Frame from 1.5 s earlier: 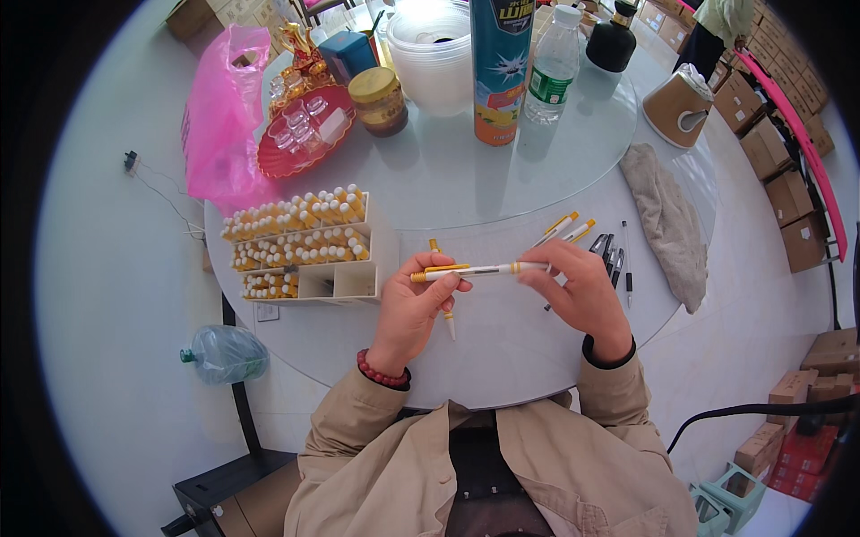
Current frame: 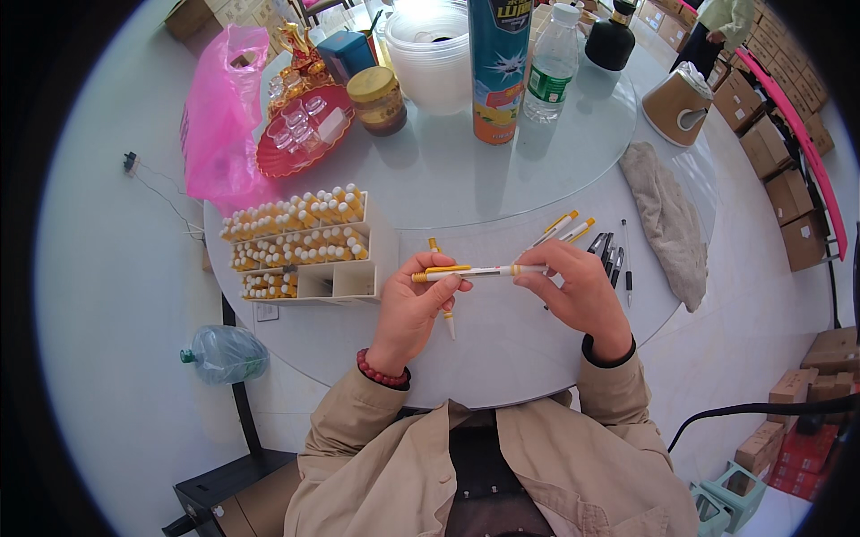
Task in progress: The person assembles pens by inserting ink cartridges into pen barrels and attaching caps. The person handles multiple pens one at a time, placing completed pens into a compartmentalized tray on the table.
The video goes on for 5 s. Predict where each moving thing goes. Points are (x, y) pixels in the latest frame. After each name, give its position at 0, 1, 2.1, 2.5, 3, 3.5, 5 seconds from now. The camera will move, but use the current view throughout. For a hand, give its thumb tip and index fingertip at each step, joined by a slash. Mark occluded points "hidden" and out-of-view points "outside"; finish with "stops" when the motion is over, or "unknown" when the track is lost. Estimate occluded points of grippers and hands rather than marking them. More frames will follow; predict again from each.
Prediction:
white and yellow pen: (478, 271) (478, 271) (478, 272) (482, 271) (482, 275) (484, 275) (493, 260)
left hand: (451, 277)/(450, 260) (450, 277)/(450, 261) (451, 278)/(446, 253) (448, 272)/(451, 258) (452, 279)/(451, 259) (454, 280)/(444, 249) (419, 253)/(451, 250)
right hand: (517, 281)/(525, 267) (517, 279)/(524, 265) (518, 277)/(527, 273) (519, 275)/(526, 266) (518, 280)/(528, 276) (521, 280)/(524, 268) (529, 262)/(536, 253)

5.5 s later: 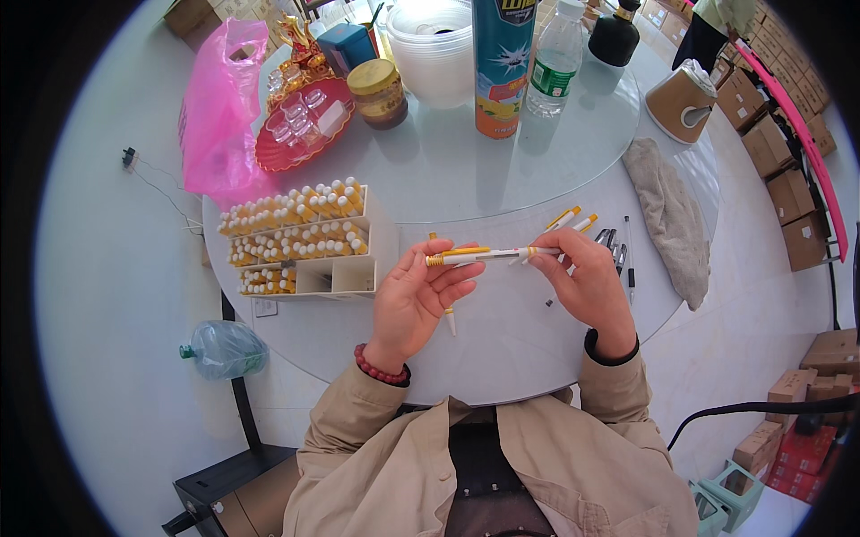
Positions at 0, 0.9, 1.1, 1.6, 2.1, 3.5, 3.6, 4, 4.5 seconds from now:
white and yellow pen: (492, 255) (496, 260) (492, 258) (493, 259) (482, 262) (422, 262) (424, 269) (435, 264) (420, 275)
white and yellow pen: (447, 309) (447, 309) (447, 309) (447, 309) (447, 309) (447, 309) (439, 253) (458, 249) (450, 283)
left hand: (411, 252)/(446, 240) (419, 258)/(445, 253) (415, 253)/(440, 249) (414, 253)/(443, 244) (397, 251)/(438, 241) (427, 257)/(437, 249) (424, 255)/(437, 247) (424, 252)/(442, 235) (431, 257)/(432, 246)
right hand: (535, 256)/(538, 247) (534, 259)/(541, 250) (530, 262)/(538, 253) (528, 267)/(536, 260) (523, 272)/(531, 266) (459, 298)/(469, 288) (444, 309)/(459, 296) (471, 278)/(479, 282) (478, 290)/(473, 314)

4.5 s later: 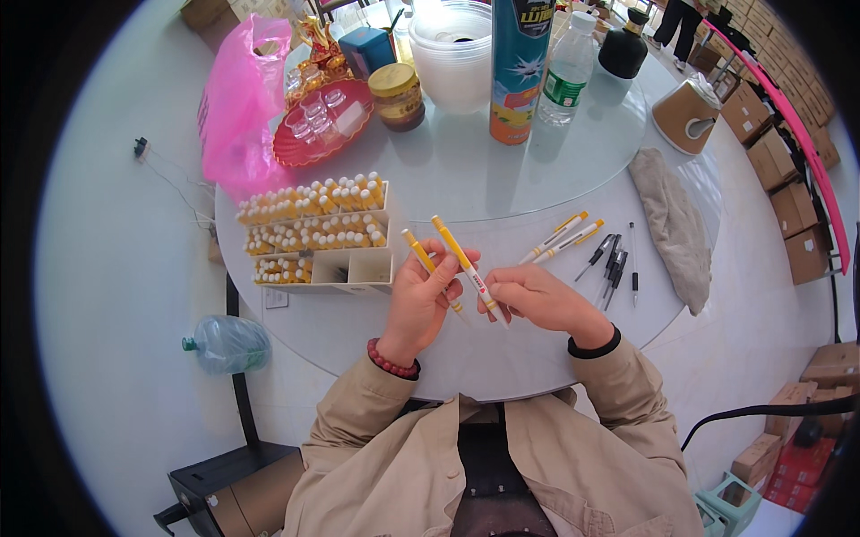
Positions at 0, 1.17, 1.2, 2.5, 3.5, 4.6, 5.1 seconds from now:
left hand: (445, 254)/(446, 244) (463, 265)/(468, 248) (464, 265)/(468, 249) (468, 265)/(456, 265) (467, 264)/(456, 260) (476, 275)/(478, 266) (472, 274)/(474, 259)
right hand: (489, 287)/(483, 311) (497, 288)/(497, 312) (497, 287)/(497, 311) (498, 299)/(494, 293) (494, 292)/(490, 294) (494, 294)/(496, 290) (492, 299)/(500, 293)

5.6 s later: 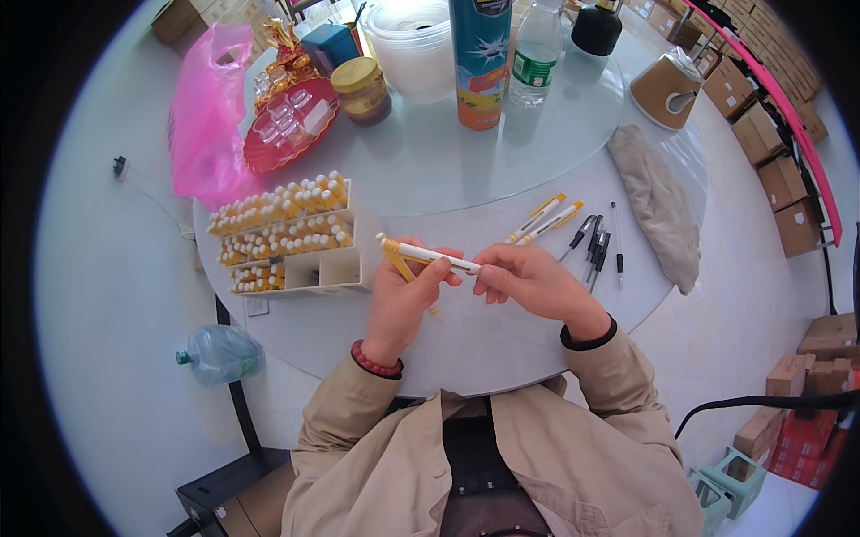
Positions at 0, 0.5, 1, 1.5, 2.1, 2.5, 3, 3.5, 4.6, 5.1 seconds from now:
white and yellow pen: (408, 275) (409, 282) (410, 281) (417, 281) (417, 281) (406, 277) (407, 274) (411, 274) (426, 258) (433, 240)
white and yellow pen: (433, 256) (431, 258) (432, 262) (438, 258) (436, 259) (420, 250) (417, 248) (425, 244) (450, 256) (450, 256)
white and yellow pen: (535, 220) (535, 220) (535, 220) (535, 220) (535, 220) (535, 220) (535, 220) (535, 220) (535, 220) (519, 237)
pen tip with ink refill: hidden hidden hidden hidden hidden (484, 264) (500, 261) (487, 311) (497, 268) (497, 266)
left hand: (439, 260)/(436, 236) (447, 263)/(448, 238) (446, 264)/(446, 243) (449, 265)/(451, 253) (445, 263)/(447, 249) (428, 251)/(432, 244) (424, 248)/(430, 243) (420, 248)/(431, 240) (434, 267)/(429, 227) (426, 269)/(427, 231)
right hand: (478, 275)/(473, 277) (478, 276)/(475, 277) (479, 281)/(477, 279) (480, 284)/(482, 284) (484, 286)/(478, 282) (498, 267)/(492, 262) (511, 268)/(510, 261) (500, 313)/(498, 311) (512, 265)/(509, 254) (541, 239)/(523, 225)

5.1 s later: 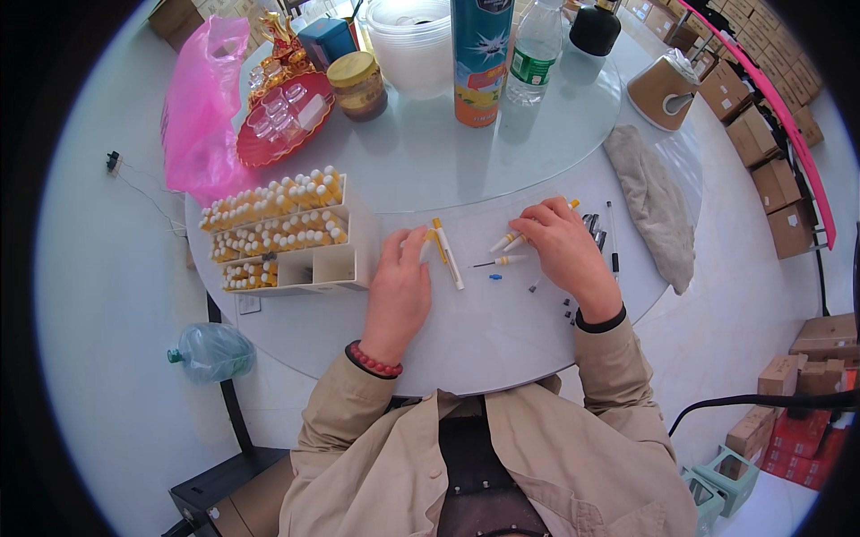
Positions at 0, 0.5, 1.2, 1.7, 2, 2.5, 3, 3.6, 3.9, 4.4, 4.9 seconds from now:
white and yellow pen: (516, 235) (516, 237) (468, 251) (458, 261) (452, 260) (457, 255) (460, 256) (458, 257) stops
left hand: (421, 267)/(422, 228) (436, 266)/(436, 227) (417, 251)/(420, 238) (432, 264)/(437, 250) stops
right hand: (536, 237)/(518, 224) (523, 237)/(518, 227) (541, 218)/(519, 223) (502, 258)/(488, 259) (496, 262)/(486, 250) (497, 255)/(488, 245) (503, 252)/(488, 245) (500, 251)/(485, 243) (499, 253)/(485, 246) (498, 257)/(486, 254) (496, 259)/(487, 259)

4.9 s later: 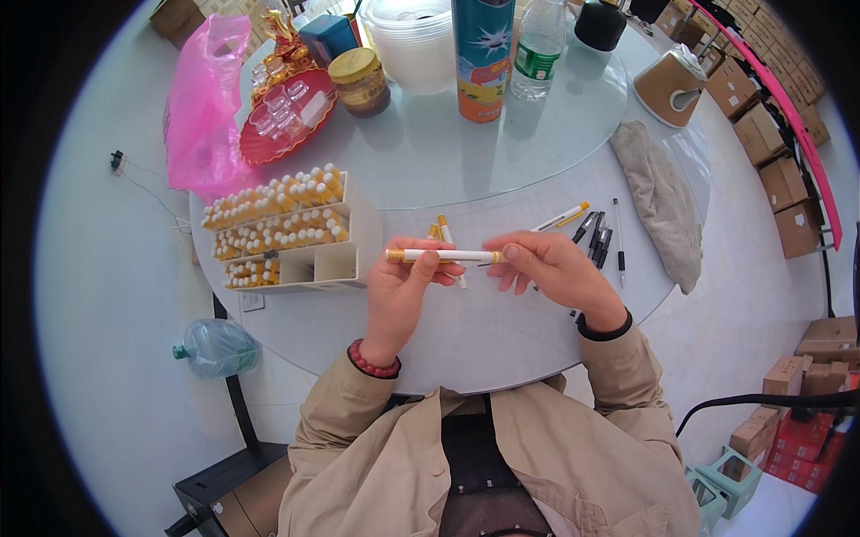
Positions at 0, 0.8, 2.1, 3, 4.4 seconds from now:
white and yellow pen: (453, 255) (456, 259) (442, 254) (453, 272) (434, 258)
left hand: (427, 252)/(436, 246) (430, 252)/(439, 249) (424, 248)/(435, 246) (456, 273)/(456, 264) (402, 237)/(425, 226)
right hand: (500, 257)/(491, 256) (497, 265)/(490, 251) (506, 264)/(501, 259) (526, 256)/(524, 252) (508, 283)/(507, 278)

